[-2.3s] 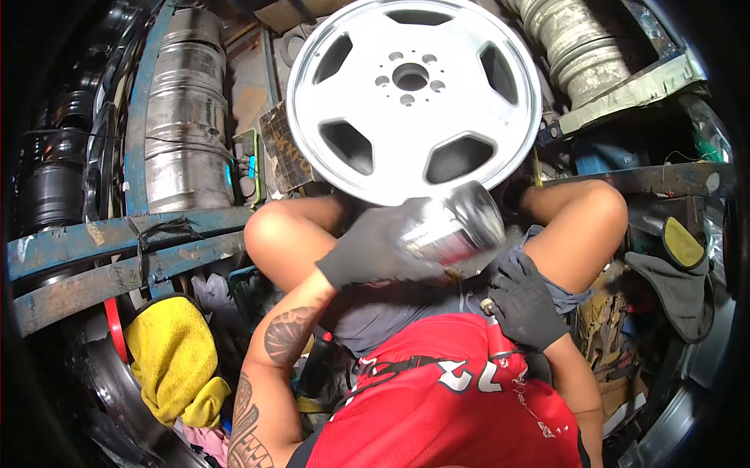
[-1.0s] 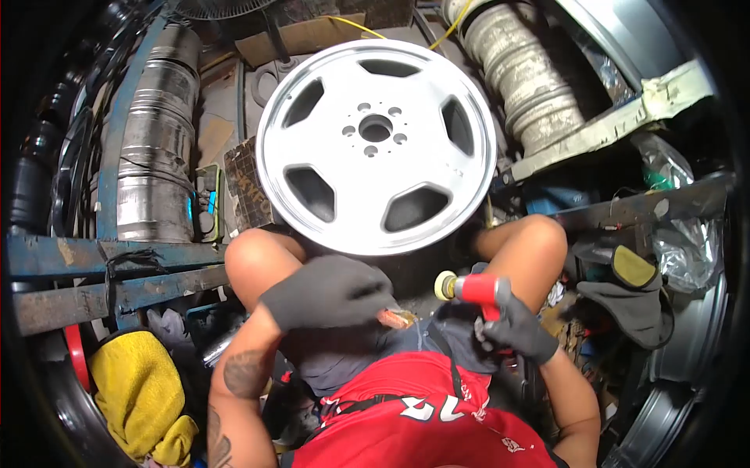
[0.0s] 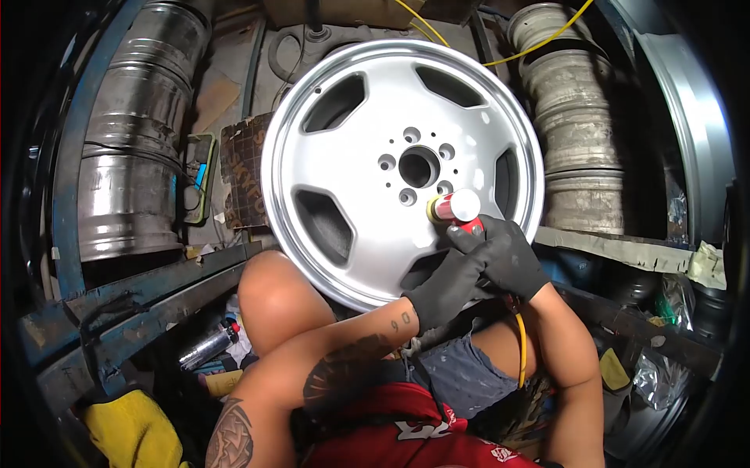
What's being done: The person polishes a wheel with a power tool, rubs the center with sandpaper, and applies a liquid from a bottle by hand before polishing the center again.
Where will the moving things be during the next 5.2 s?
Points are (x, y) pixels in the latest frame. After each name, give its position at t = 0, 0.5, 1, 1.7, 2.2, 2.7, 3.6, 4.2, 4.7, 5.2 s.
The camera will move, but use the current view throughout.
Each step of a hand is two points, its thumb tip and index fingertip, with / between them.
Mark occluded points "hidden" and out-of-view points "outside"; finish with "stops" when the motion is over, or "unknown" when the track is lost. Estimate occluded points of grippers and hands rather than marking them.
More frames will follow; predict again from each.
red pneumatic polisher: (462, 215) (460, 222) (464, 232) (466, 232) (466, 238) (465, 233) (465, 232) (465, 236) (474, 231) (462, 236)
left hand: (498, 239)/(508, 243) (490, 244)/(495, 246) (495, 254)/(503, 258) (490, 249)/(498, 251) (492, 255)/(498, 261) (491, 250)/(492, 259) (494, 249)/(495, 259) (497, 250)/(500, 255) (498, 246)/(501, 252) (490, 244)/(492, 251)
right hand: (456, 233)/(468, 234) (455, 245)/(464, 248) (453, 254)/(464, 248) (456, 256)/(464, 240) (458, 262)/(461, 253) (458, 256)/(457, 250) (470, 261)/(465, 258) (472, 258)/(465, 252) (475, 254)/(471, 244) (468, 259)/(461, 252)

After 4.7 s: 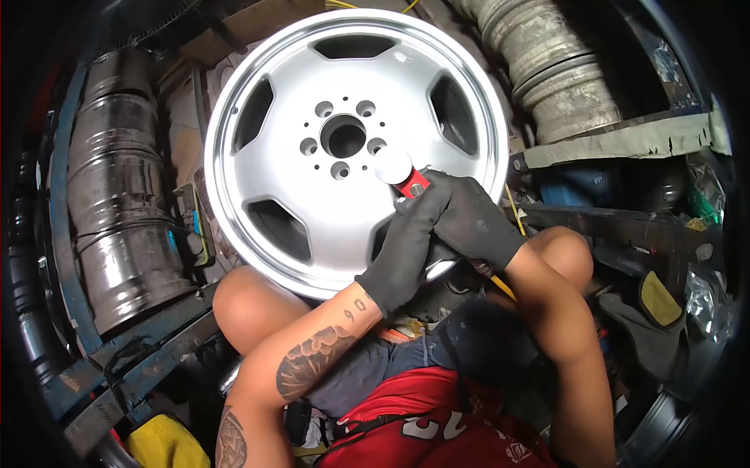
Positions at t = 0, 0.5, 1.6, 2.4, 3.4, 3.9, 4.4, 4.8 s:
red pneumatic polisher: (408, 180) (397, 190) (369, 188) (366, 208) (366, 201) (356, 191) (386, 195) (378, 187)
left hand: (437, 187)/(456, 192) (427, 188)/(446, 194) (402, 188)/(429, 198) (394, 204)/(422, 202) (394, 197)/(433, 199) (376, 180)/(432, 178) (415, 201)/(442, 197) (409, 184)/(434, 175)
right hand: (418, 205)/(417, 195) (413, 214)/(410, 207) (373, 213)/(390, 214) (366, 236)/(384, 226) (371, 228)/(393, 219) (377, 216)/(373, 202) (388, 219)/(400, 204) (386, 209)/(399, 195)

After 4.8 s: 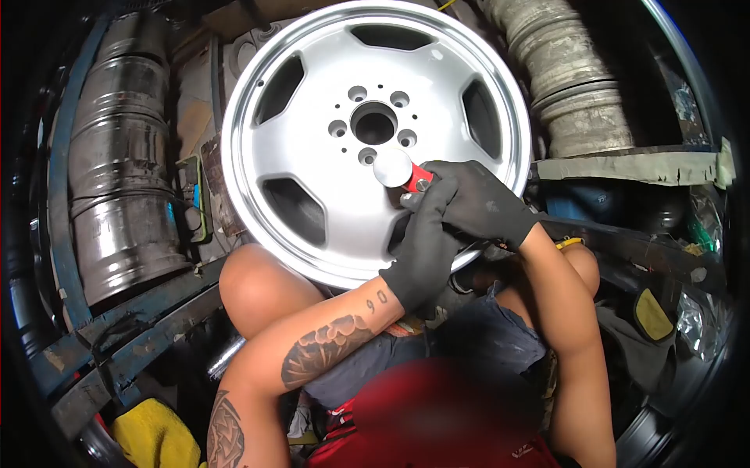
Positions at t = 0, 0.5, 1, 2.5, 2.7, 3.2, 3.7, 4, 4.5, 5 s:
red pneumatic polisher: (411, 178) (403, 178) (406, 183) (382, 188) (387, 162) (410, 184) (413, 183) (428, 169) (418, 182) (418, 184)
left hand: (445, 178)/(467, 173) (440, 183)/(462, 180) (447, 196)/(460, 187) (419, 186)/(440, 189) (417, 164)/(443, 172) (448, 194)/(462, 191) (446, 186)/(467, 190) (457, 182)/(473, 185) (448, 188)/(465, 190) (452, 191)/(471, 194)
right hand: (418, 200)/(428, 188) (417, 205)/(418, 191) (415, 208)/(424, 196) (408, 212)/(412, 201) (409, 191)/(413, 182) (419, 209)/(429, 203) (432, 214)/(429, 202) (440, 197)/(448, 190) (432, 206)/(440, 197) (438, 209)/(436, 197)

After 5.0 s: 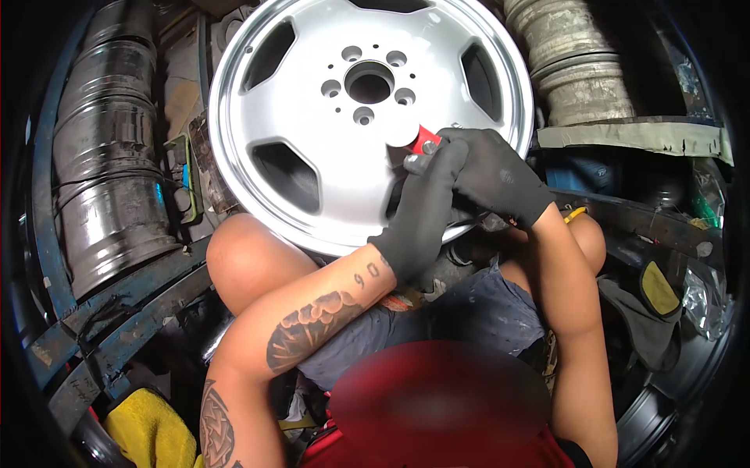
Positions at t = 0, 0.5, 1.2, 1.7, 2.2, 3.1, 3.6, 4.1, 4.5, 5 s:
red pneumatic polisher: (418, 139) (421, 142) (413, 138) (411, 141) (425, 130) (410, 145) (422, 124) (433, 120) (435, 127) (445, 121)
left hand: (456, 144)/(475, 151) (453, 141)/(471, 164) (443, 138)/(463, 154) (443, 144)/(458, 152) (460, 139)/(473, 149) (452, 142)/(467, 153) (457, 132)/(469, 145) (463, 124)/(481, 148) (478, 134)/(489, 160) (482, 134)/(495, 152)
right hand: (441, 165)/(438, 154) (441, 169)/(445, 166) (433, 167)/(432, 159) (425, 165)/(433, 158) (437, 156)/(444, 150) (433, 169)/(437, 160) (442, 153)/(441, 146) (448, 147)/(455, 142) (440, 153)/(453, 154) (472, 156)/(463, 147)

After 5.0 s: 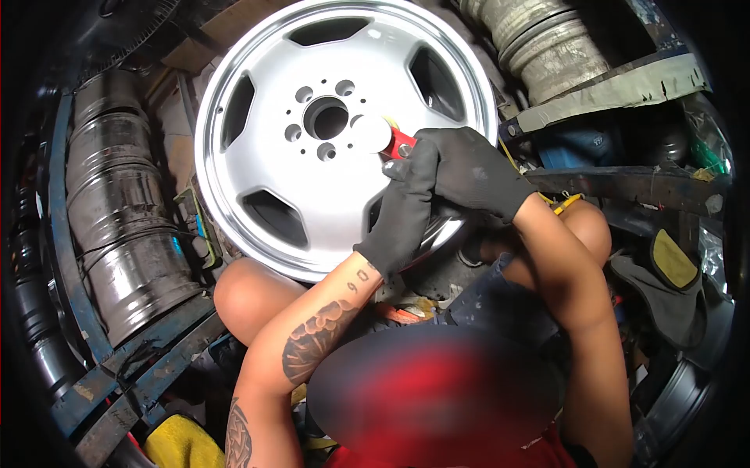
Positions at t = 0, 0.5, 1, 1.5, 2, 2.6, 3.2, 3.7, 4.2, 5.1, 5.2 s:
red pneumatic polisher: (391, 142) (385, 148) (360, 180) (359, 181) (371, 174) (392, 155) (386, 197) (382, 193) (384, 183) (398, 188) (400, 185)
left hand: (423, 146)/(452, 157) (424, 149)/(444, 169) (397, 169)/(422, 171) (388, 170)/(415, 174) (395, 166)/(426, 180) (437, 180)/(442, 185) (421, 196)/(444, 217) (413, 189)/(437, 203) (410, 175)/(440, 198) (431, 182)/(455, 204) (426, 180)/(451, 206)
right hand: (425, 168)/(419, 160) (404, 176)/(416, 167) (394, 197)/(388, 186) (384, 196)/(392, 183) (386, 194)/(398, 184) (406, 180)/(419, 182) (401, 218)/(398, 198) (402, 210)/(398, 194) (403, 201)/(411, 195) (418, 199)/(420, 184) (423, 202)/(424, 188)

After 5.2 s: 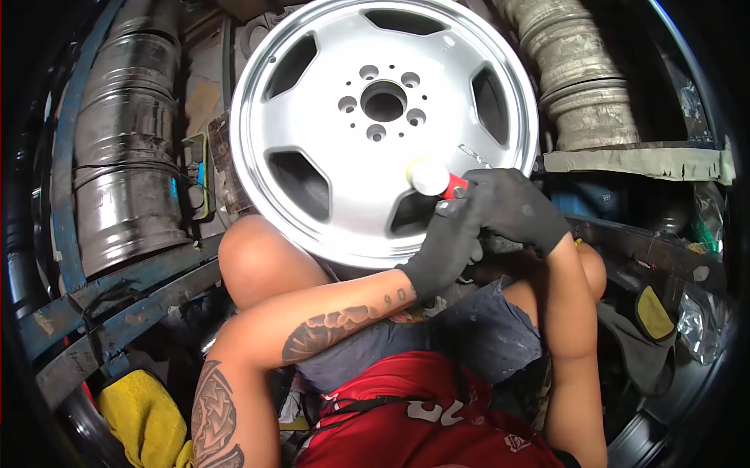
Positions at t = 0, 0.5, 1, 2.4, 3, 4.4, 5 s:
red pneumatic polisher: (448, 185) (427, 193) (427, 186) (420, 192) (451, 172) (425, 188) (415, 183)
left hand: (475, 188)/(486, 217) (461, 190)/(476, 214) (463, 187)/(475, 213) (454, 190)/(465, 216) (485, 184)/(490, 206) (461, 191)/(474, 206) (451, 185)/(468, 205)
right hand: (466, 206)/(467, 195) (447, 211)/(445, 201) (450, 207)/(449, 201) (448, 209)/(442, 200) (473, 200)/(466, 191) (449, 213)/(446, 198) (439, 208)/(437, 197)

